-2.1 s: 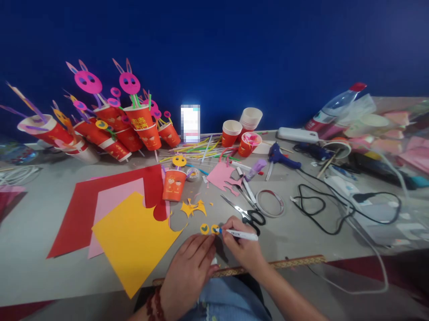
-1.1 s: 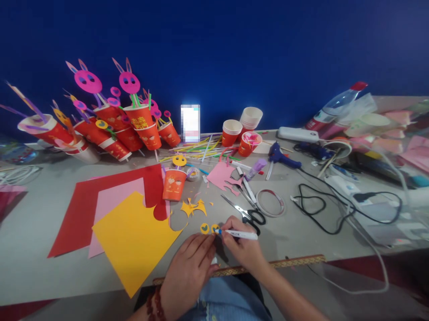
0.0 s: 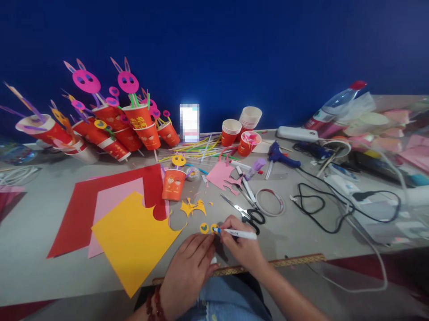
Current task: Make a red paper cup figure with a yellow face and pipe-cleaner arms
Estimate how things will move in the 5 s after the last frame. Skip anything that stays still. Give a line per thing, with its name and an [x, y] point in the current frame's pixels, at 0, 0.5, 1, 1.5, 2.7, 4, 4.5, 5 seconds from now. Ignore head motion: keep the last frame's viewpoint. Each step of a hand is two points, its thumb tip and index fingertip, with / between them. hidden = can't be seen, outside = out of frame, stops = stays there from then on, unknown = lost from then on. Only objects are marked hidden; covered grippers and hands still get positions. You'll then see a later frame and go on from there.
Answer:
white marker with blue band: [237, 233] [238, 233] [238, 233] [242, 233] [241, 232] [248, 256] [247, 261] [254, 266]
white marker cap: [214, 260] [214, 260] [214, 260] [214, 260] [214, 260] [211, 263] [219, 273] [225, 283]
left hand: [217, 262]/[218, 245] [217, 262]/[218, 245] [217, 262]/[218, 244] [218, 262]/[219, 243] [217, 263]/[219, 244] [217, 267]/[216, 262] [225, 283]/[217, 280] [234, 290]/[218, 282]
right hand: [224, 230]/[224, 236] [225, 231]/[225, 236] [225, 231]/[225, 237] [227, 230]/[228, 237] [227, 228]/[229, 235] [233, 254]/[234, 260] [236, 255]/[237, 280] unknown

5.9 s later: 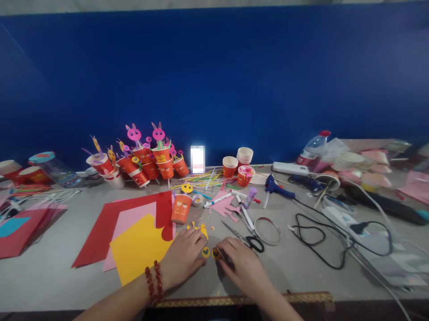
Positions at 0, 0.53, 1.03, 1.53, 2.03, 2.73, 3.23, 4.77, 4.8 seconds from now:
yellow circle with blue heart: [206, 252] [206, 252] [206, 252] [206, 252] [206, 252] [209, 248] [214, 244] [206, 240] [206, 240]
yellow circle with blue heart: [217, 253] [213, 251] [213, 250] [213, 250] [212, 250] [214, 249] [220, 244] [222, 238] [222, 238]
red cup figure with yellow face: [181, 209] [181, 209] [176, 204] stops
left hand: [205, 258]/[207, 249] [200, 234]/[200, 230] [180, 208]/[166, 191] [180, 202]/[164, 190] [194, 227]/[197, 219] [205, 249]/[208, 246] [213, 247]/[216, 241] [185, 228]/[191, 227] [184, 226]/[190, 224]
right hand: [225, 259]/[218, 253] [223, 246]/[216, 244] [218, 254]/[213, 242] [223, 236]/[223, 241] [220, 256]/[212, 250] [221, 253]/[216, 249] [225, 249]/[222, 243] [272, 231]/[272, 234] [271, 229]/[272, 231]

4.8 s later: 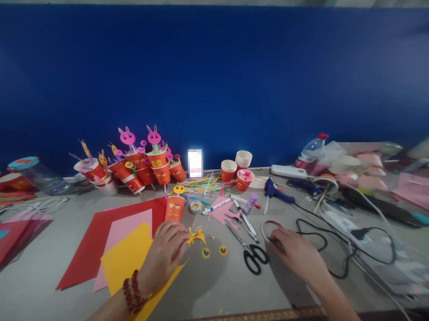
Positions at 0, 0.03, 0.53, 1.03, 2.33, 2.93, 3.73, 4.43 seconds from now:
red cup figure with yellow face: [175, 209] [175, 209] [175, 209] [175, 209] [176, 211] [185, 248] [189, 262] [196, 261]
purple glue stick: [250, 203] [250, 203] [252, 202] [213, 239] [250, 227] [246, 247] [239, 244] [243, 245]
purple glue stick cap: hidden hidden hidden [205, 230] [212, 222] stops
left hand: [183, 239]/[189, 238] [182, 238]/[188, 236] [183, 226]/[187, 217] [208, 221]/[206, 226] [178, 206]/[166, 196] [189, 251]/[174, 225] [195, 267]/[177, 237] [198, 269]/[185, 237]
right hand: [273, 238]/[273, 241] [272, 236]/[273, 239] [250, 204]/[250, 204] [208, 245]/[209, 241] [244, 228]/[244, 220] [240, 245]/[241, 239] [238, 240]/[237, 237] [243, 244]/[243, 235]

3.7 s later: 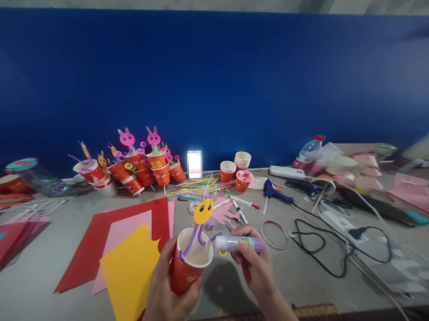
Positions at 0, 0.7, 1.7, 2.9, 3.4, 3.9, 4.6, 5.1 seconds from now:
red cup figure with yellow face: [190, 263] [196, 262] [201, 272] [173, 208] [176, 205] stops
purple glue stick: [239, 244] [243, 245] [225, 252] [245, 243] [239, 243] [235, 248] [213, 251] [258, 209]
purple glue stick cap: [211, 223] [211, 223] [211, 223] [211, 223] [211, 223] [217, 232] [205, 242] hidden
left hand: [195, 268]/[177, 239] [198, 270]/[185, 238] [201, 282]/[192, 243] [176, 208]/[167, 194] [203, 229]/[205, 213] [214, 224]/[218, 229] [211, 248]/[213, 239] [200, 250]/[206, 248]
right hand: [238, 240]/[237, 238] [243, 244]/[243, 235] [224, 252]/[227, 242] [245, 241]/[245, 243] [241, 242]/[240, 242] [234, 245]/[233, 247] [215, 265]/[214, 260] [252, 212]/[256, 216]

